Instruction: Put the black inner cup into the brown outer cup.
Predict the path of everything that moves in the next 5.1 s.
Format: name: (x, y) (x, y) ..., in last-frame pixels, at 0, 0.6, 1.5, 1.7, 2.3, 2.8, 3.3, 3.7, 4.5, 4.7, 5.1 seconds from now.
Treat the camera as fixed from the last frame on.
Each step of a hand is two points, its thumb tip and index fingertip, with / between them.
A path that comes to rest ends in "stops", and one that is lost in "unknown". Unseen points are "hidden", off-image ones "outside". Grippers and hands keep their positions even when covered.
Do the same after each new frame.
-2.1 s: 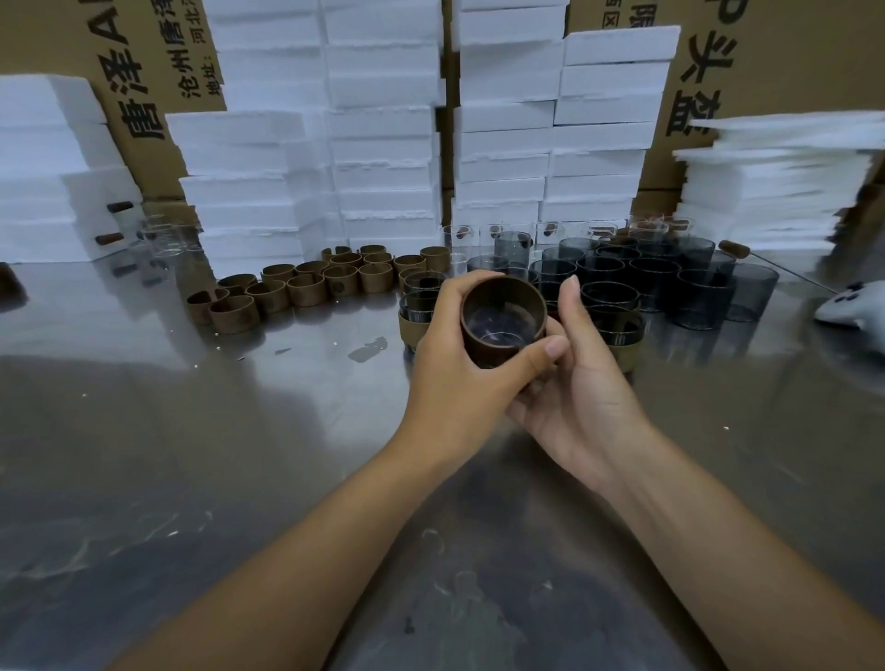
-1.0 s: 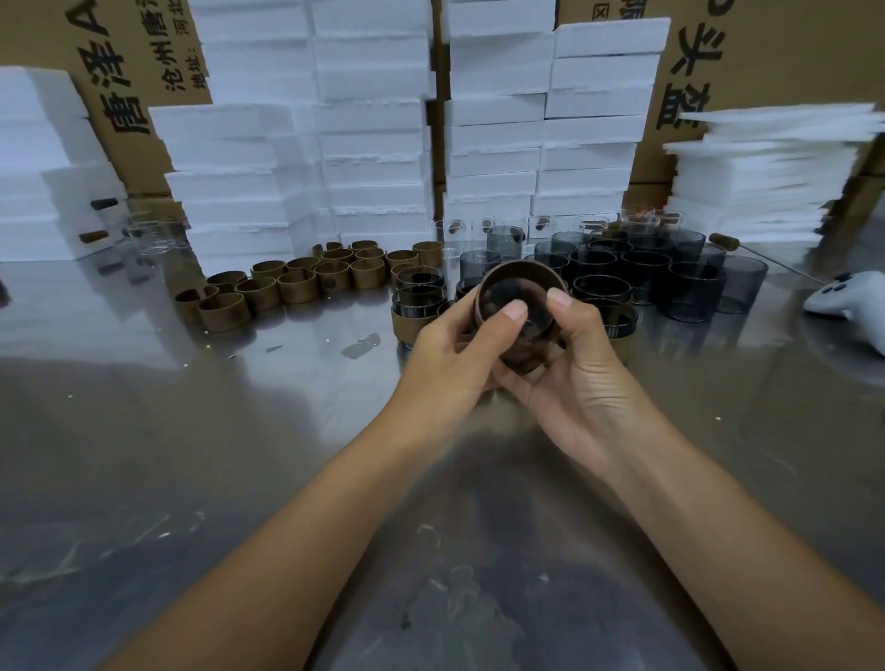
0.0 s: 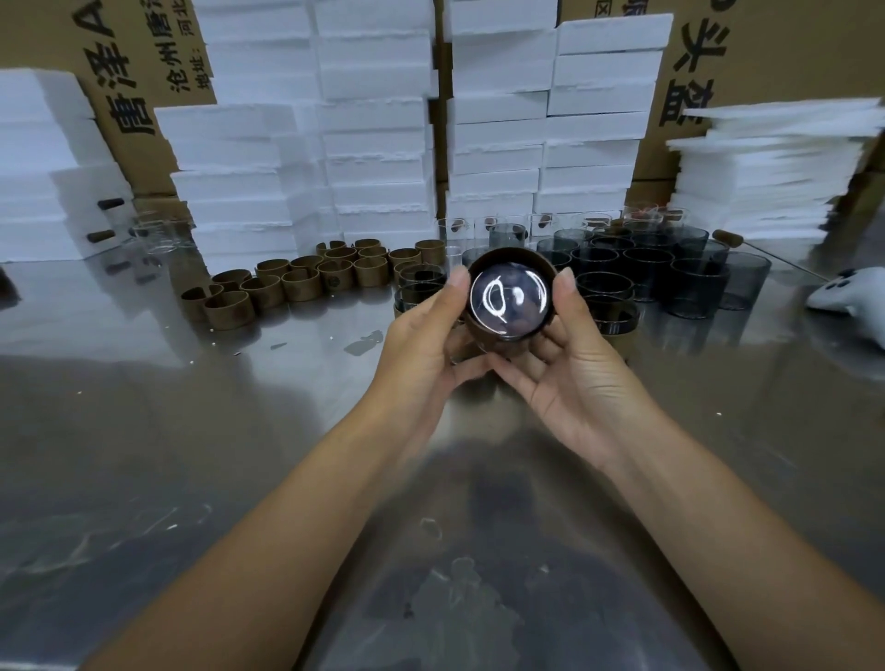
smoky black glass cup: (509, 302) (510, 301) (516, 340) (518, 324) (526, 348) (512, 357) (484, 336) (482, 329) stops
brown outer cup sleeve: (510, 296) (511, 305) (508, 332) (515, 307) (525, 351) (511, 367) (483, 347) (486, 340) stops
smoky black glass cup: (696, 285) (696, 285) (696, 285) (696, 285) (696, 285) (696, 285) (696, 285) (696, 285) (698, 291) (697, 301) (592, 277)
left hand: (472, 264)/(509, 280) (465, 288)/(508, 294) (503, 322)/(503, 283) (492, 313)/(492, 290) (487, 331)/(494, 308) (448, 325)/(456, 308) (445, 323)/(453, 307) (473, 330)/(480, 315) (468, 326)/(482, 315) (465, 324)/(479, 313) (457, 326)/(469, 313)
right hand: (561, 273)/(496, 289) (558, 277)/(504, 285) (540, 294)/(489, 309) (541, 290)/(505, 287) (498, 321)/(535, 304) (480, 363)/(523, 304) (475, 335)/(505, 292) (518, 308)/(509, 257) (663, 303)/(703, 291) (666, 308)/(712, 296) (538, 297)/(581, 243)

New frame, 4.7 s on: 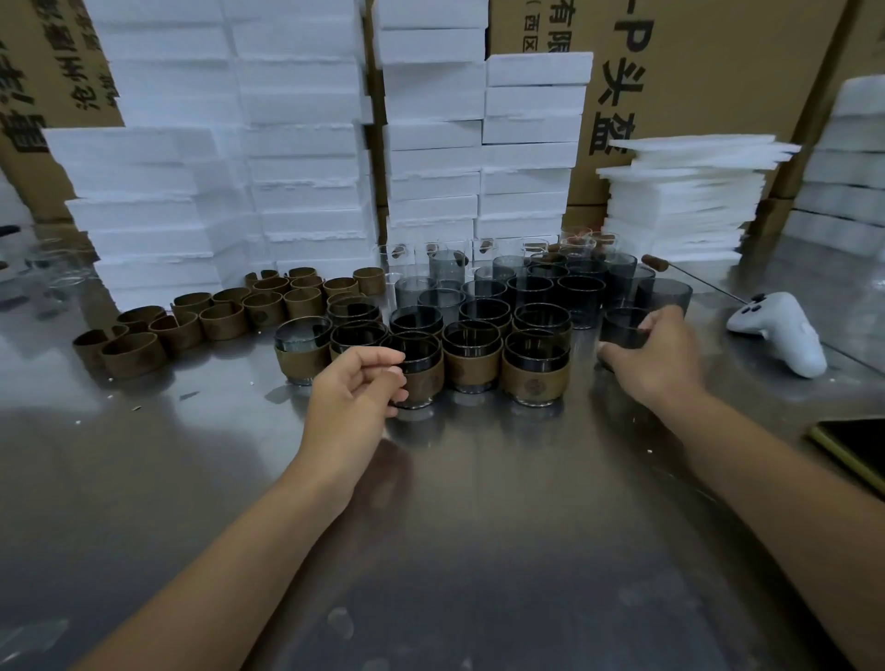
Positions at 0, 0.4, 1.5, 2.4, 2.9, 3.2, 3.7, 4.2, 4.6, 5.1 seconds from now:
smoky black glass cup: (625, 333) (509, 325) (471, 380) (445, 396) (460, 388) (474, 382) (448, 388) (448, 394) (470, 383) (438, 384)
left hand: (392, 367)/(405, 357) (380, 372)/(390, 360) (432, 387)/(453, 343) (423, 372)/(448, 329) (431, 381)/(465, 359) (431, 379)/(446, 350) (403, 356)/(434, 333) (436, 375)/(474, 359) (398, 354)/(438, 348) (449, 394)/(431, 338)
right hand: (598, 338)/(640, 327) (461, 342)/(504, 284) (424, 384)/(467, 339) (383, 423)/(417, 360) (401, 398)/(444, 361) (422, 383)/(457, 353) (405, 408)/(433, 352) (396, 412)/(424, 361) (425, 389)/(456, 354) (398, 409)/(431, 349)

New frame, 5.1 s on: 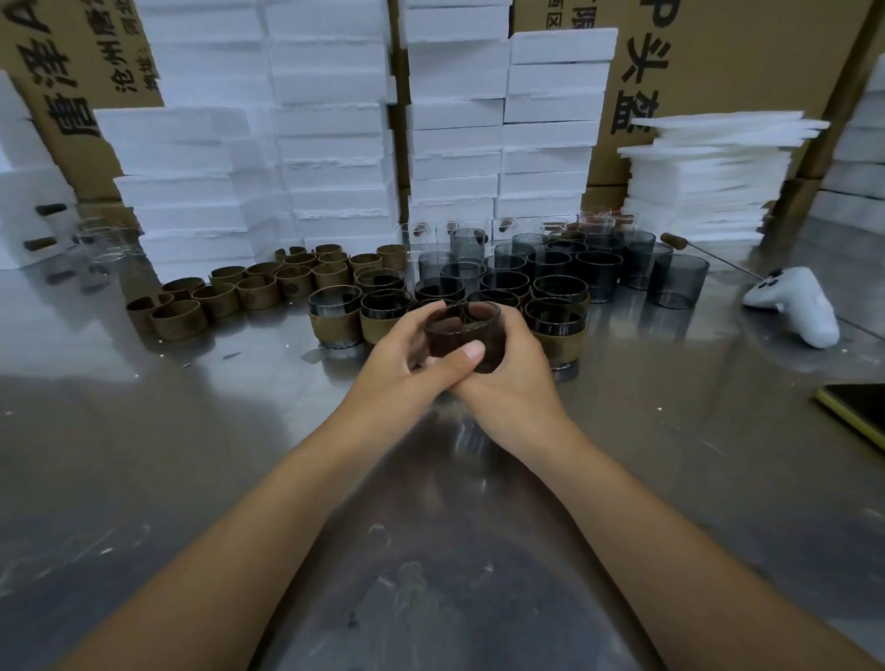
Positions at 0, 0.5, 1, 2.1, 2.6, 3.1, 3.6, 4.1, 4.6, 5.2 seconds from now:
smoky black glass cup: (465, 338) (426, 326) (468, 352) (462, 347) (463, 340) (463, 341) (464, 342) (463, 337) (440, 338) (447, 324)
left hand: (473, 348)/(456, 300) (439, 326)/(411, 284) (486, 373)/(461, 307) (480, 373)/(456, 301) (476, 362)/(456, 294) (479, 362)/(456, 293) (484, 367)/(456, 295) (476, 361)/(450, 290) (444, 318)/(448, 311) (441, 315)/(470, 329)
right hand: (427, 363)/(457, 309) (442, 372)/(447, 312) (487, 329)/(466, 336) (489, 318)/(466, 335) (486, 312)/(444, 318) (490, 309)/(444, 348) (491, 312)/(467, 335) (478, 314)/(437, 339) (450, 305)/(432, 319) (453, 300)/(445, 312)

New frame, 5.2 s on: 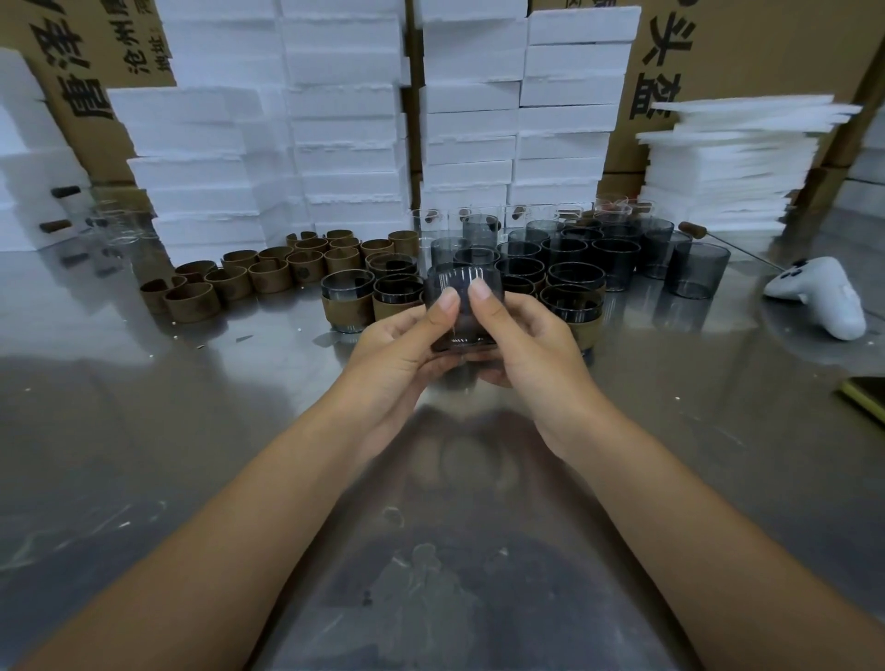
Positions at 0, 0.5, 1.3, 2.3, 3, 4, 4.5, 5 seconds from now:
smoky black glass cup: (463, 307) (464, 296) (468, 303) (475, 307) (471, 294) (467, 298) (465, 300) (481, 319)
left hand: (458, 297)/(486, 313) (436, 282)/(485, 300) (454, 295)/(473, 303) (465, 306)/(472, 303) (446, 292)/(484, 300) (450, 302)/(478, 300) (444, 289)/(468, 296) (486, 334)/(475, 293)
right hand: (470, 282)/(461, 295) (486, 270)/(447, 304) (478, 285)/(469, 285) (473, 285)/(467, 289) (501, 273)/(468, 280) (491, 285)/(478, 266) (494, 277)/(481, 259) (509, 286)/(476, 310)

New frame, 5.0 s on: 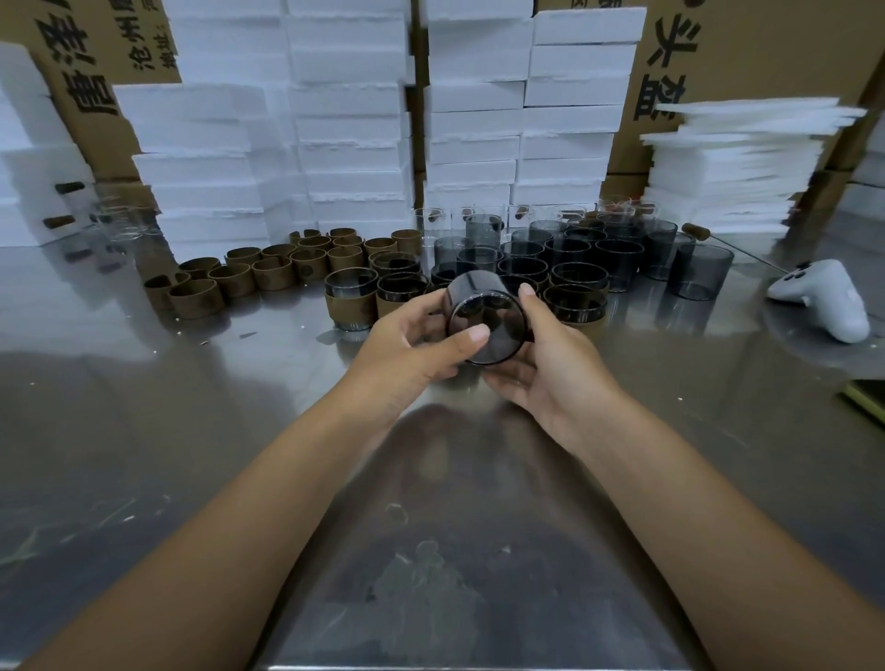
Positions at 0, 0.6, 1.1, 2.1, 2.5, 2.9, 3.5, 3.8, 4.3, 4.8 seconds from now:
smoky black glass cup: (485, 318) (468, 294) (481, 297) (487, 303) (500, 307) (502, 306) (481, 317) (474, 314) (471, 318) (487, 319)
brown outer cup sleeve: (196, 299) (196, 299) (225, 280) (300, 233) (456, 273) (475, 276) (478, 290) (470, 293) (465, 298) (480, 289)
left hand: (490, 332)/(479, 292) (462, 292)/(475, 309) (247, 284)/(252, 279) (343, 212)/(352, 255) (474, 253)/(484, 268) (489, 313)/(470, 242) (525, 323)/(480, 247) (521, 325)/(474, 257) (516, 331)/(475, 267) (475, 302)/(484, 265)
right hand: (513, 285)/(480, 309) (470, 301)/(473, 289) (489, 293)/(472, 310) (491, 301)/(474, 312) (494, 297)/(492, 307) (507, 293)/(488, 301) (530, 266)/(463, 286) (507, 269)/(453, 280) (482, 288)/(457, 291) (500, 291)/(487, 287)

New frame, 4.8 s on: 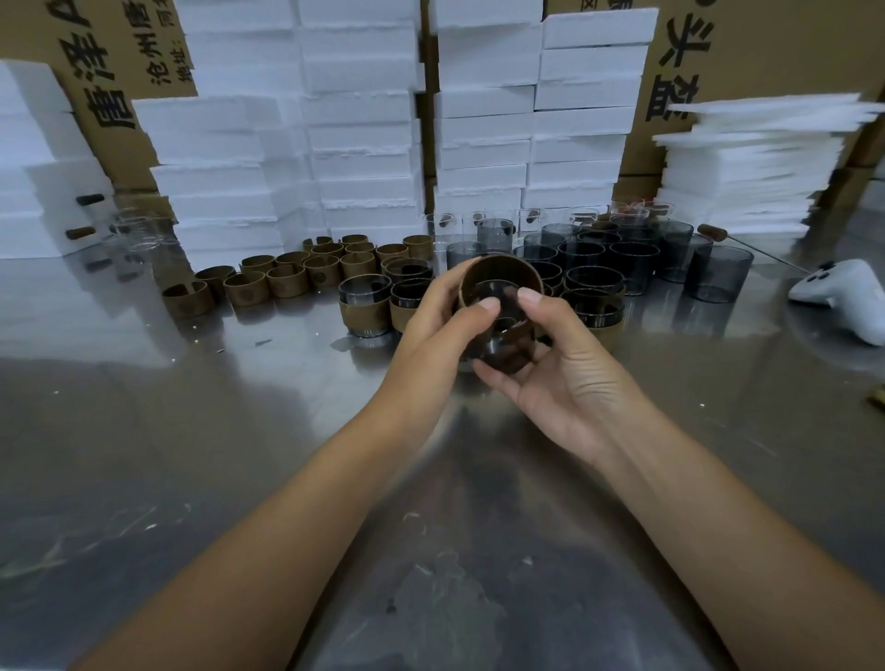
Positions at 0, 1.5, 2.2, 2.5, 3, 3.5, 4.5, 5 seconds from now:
smoky black glass cup: (503, 325) (499, 305) (506, 297) (509, 299) (503, 298) (515, 303) (517, 347) (503, 337)
brown outer cup sleeve: (501, 297) (501, 290) (500, 301) (502, 305) (494, 306) (507, 291) (517, 352) (498, 348)
left hand: (492, 308)/(499, 271) (473, 294)/(490, 279) (504, 327)/(504, 313) (510, 329)/(506, 314) (503, 317)/(497, 304) (511, 335)/(474, 289) (457, 299)/(465, 293) (441, 305)/(452, 294)
right hand: (517, 297)/(504, 294) (531, 277)/(498, 282) (552, 267)/(500, 287) (549, 273)/(503, 292) (533, 280)/(497, 302) (541, 277)/(508, 287) (485, 355)/(522, 311) (487, 342)/(529, 276)

